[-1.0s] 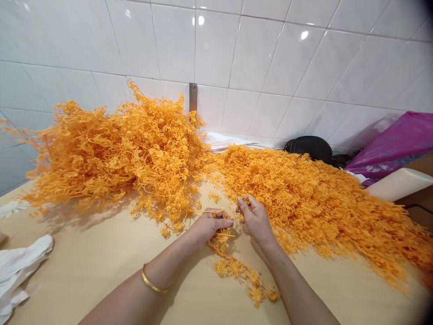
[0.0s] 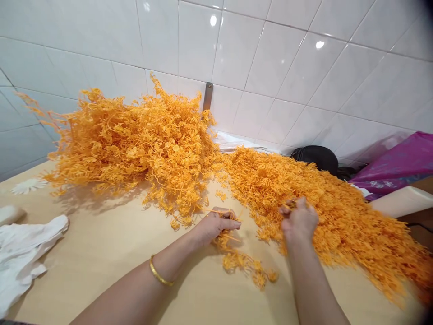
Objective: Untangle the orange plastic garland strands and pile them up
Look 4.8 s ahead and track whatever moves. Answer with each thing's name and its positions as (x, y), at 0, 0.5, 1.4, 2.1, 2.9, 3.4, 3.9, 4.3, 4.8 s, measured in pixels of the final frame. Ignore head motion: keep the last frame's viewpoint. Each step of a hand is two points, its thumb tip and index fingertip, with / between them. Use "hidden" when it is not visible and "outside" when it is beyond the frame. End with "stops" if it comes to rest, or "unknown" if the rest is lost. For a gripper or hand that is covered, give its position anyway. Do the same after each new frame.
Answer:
orange plastic garland strand: (233, 253) (242, 237) (234, 233) (230, 236) (243, 226) (211, 240) (206, 256) (226, 250) (252, 236)
left hand: (244, 223)/(236, 226) (233, 205)/(237, 208) (225, 201)/(226, 203) (221, 199)/(222, 204) (241, 221)/(235, 209) (241, 215)/(229, 214) (239, 215)/(229, 216) (238, 213)/(233, 210) (216, 190)/(234, 201)
right hand: (290, 194)/(289, 202) (249, 206)/(249, 207) (238, 212)/(237, 218) (260, 196)/(259, 197) (244, 204)/(242, 207) (253, 199)/(252, 204) (298, 195)/(289, 194) (260, 200)/(258, 193) (254, 202)/(254, 213)

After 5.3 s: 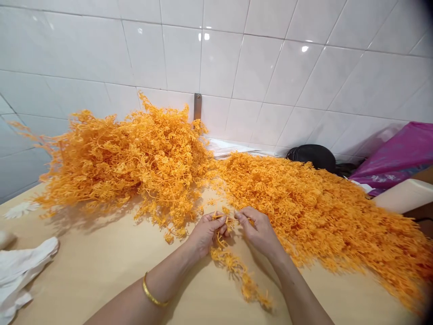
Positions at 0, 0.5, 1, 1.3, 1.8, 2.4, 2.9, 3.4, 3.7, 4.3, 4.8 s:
orange plastic garland strand: (231, 262) (219, 265) (219, 265) (221, 267) (221, 266) (222, 264) (222, 256) (227, 243) (242, 239) (233, 228) (233, 243)
left hand: (229, 217)/(227, 222) (227, 218)/(225, 222) (230, 219)/(226, 218) (235, 221)/(234, 218) (226, 217)/(222, 217) (227, 215)/(226, 219) (216, 205)/(215, 214) (215, 205)/(217, 198) (217, 206)/(216, 209) (223, 214)/(223, 211) (219, 207)/(223, 220)
right hand: (238, 214)/(238, 226) (242, 218)/(233, 206) (229, 224)/(229, 228) (233, 226)/(233, 230) (232, 223)/(231, 225) (232, 222)/(233, 224) (275, 199)/(278, 193) (224, 236)/(225, 234) (237, 220)/(243, 223) (237, 214)/(236, 207) (235, 213)/(236, 222)

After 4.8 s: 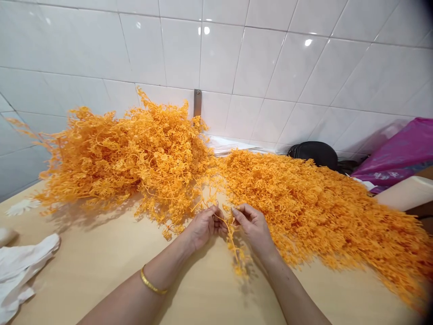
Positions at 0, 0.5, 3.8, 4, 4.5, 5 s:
orange plastic garland strand: (233, 239) (228, 238) hidden (221, 207) (226, 204) (228, 206)
left hand: (219, 204)/(223, 217) (233, 222)/(231, 219) unknown
right hand: (235, 210)/(236, 219) (235, 211)/(236, 219) (256, 203)/(261, 185) (265, 202)/(269, 184) (258, 198)/(259, 189) (235, 201)/(235, 209)

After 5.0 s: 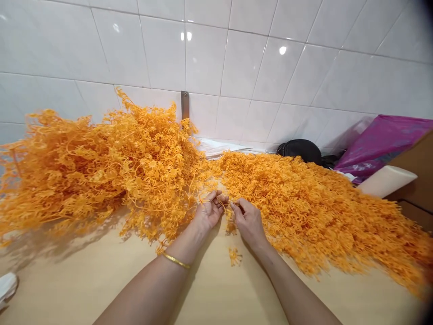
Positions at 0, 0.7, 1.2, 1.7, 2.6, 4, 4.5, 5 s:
orange plastic garland strand: (227, 211) (221, 218) (228, 210) (233, 212) (231, 211) (217, 207) hidden hidden
left hand: (217, 191)/(220, 193) (214, 192)/(218, 196) (218, 191)/(225, 195) (235, 203)/(233, 203) (232, 198)/(230, 205) (230, 195)/(227, 204) unknown
right hand: (234, 205)/(235, 214) (239, 202)/(237, 208) (233, 209)/(239, 214) (244, 201)/(248, 206) (241, 206)/(238, 213) (243, 250)/(236, 245) (249, 226)/(252, 197) (260, 211)/(256, 217)

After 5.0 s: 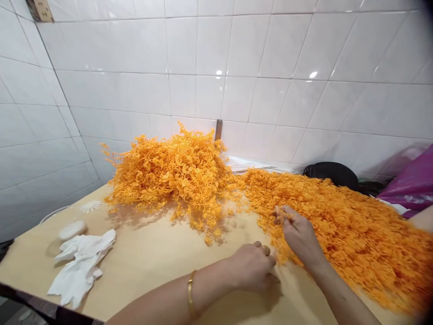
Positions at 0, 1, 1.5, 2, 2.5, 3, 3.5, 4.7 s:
orange plastic garland branch: hidden hidden hidden hidden (204, 217) (210, 214) (222, 202) (294, 274)

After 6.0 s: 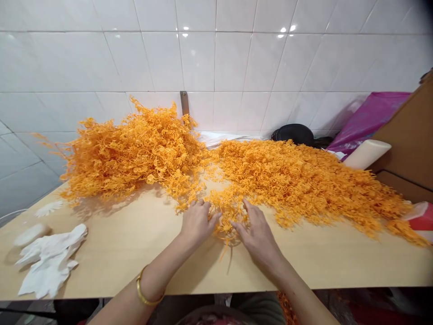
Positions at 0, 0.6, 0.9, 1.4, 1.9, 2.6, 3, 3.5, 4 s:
orange plastic garland branch: (227, 215) (245, 180) (183, 166) (226, 213) (234, 223) (229, 224) (226, 224) stops
left hand: (216, 214)/(210, 215) (217, 148)/(220, 156) (204, 89)/(210, 103) (224, 161)/(226, 168) (223, 190)/(220, 195) (224, 188)/(222, 189) (224, 188)/(221, 187) (220, 190)/(222, 187) (228, 191)/(226, 194)
right hand: (239, 224)/(241, 203) (271, 194)/(270, 183) (220, 228)/(213, 214) (234, 193)/(230, 188) (229, 177)/(226, 173) (222, 189)/(221, 193) (224, 182)/(225, 191) (236, 178)/(236, 174) (220, 187)/(221, 186)

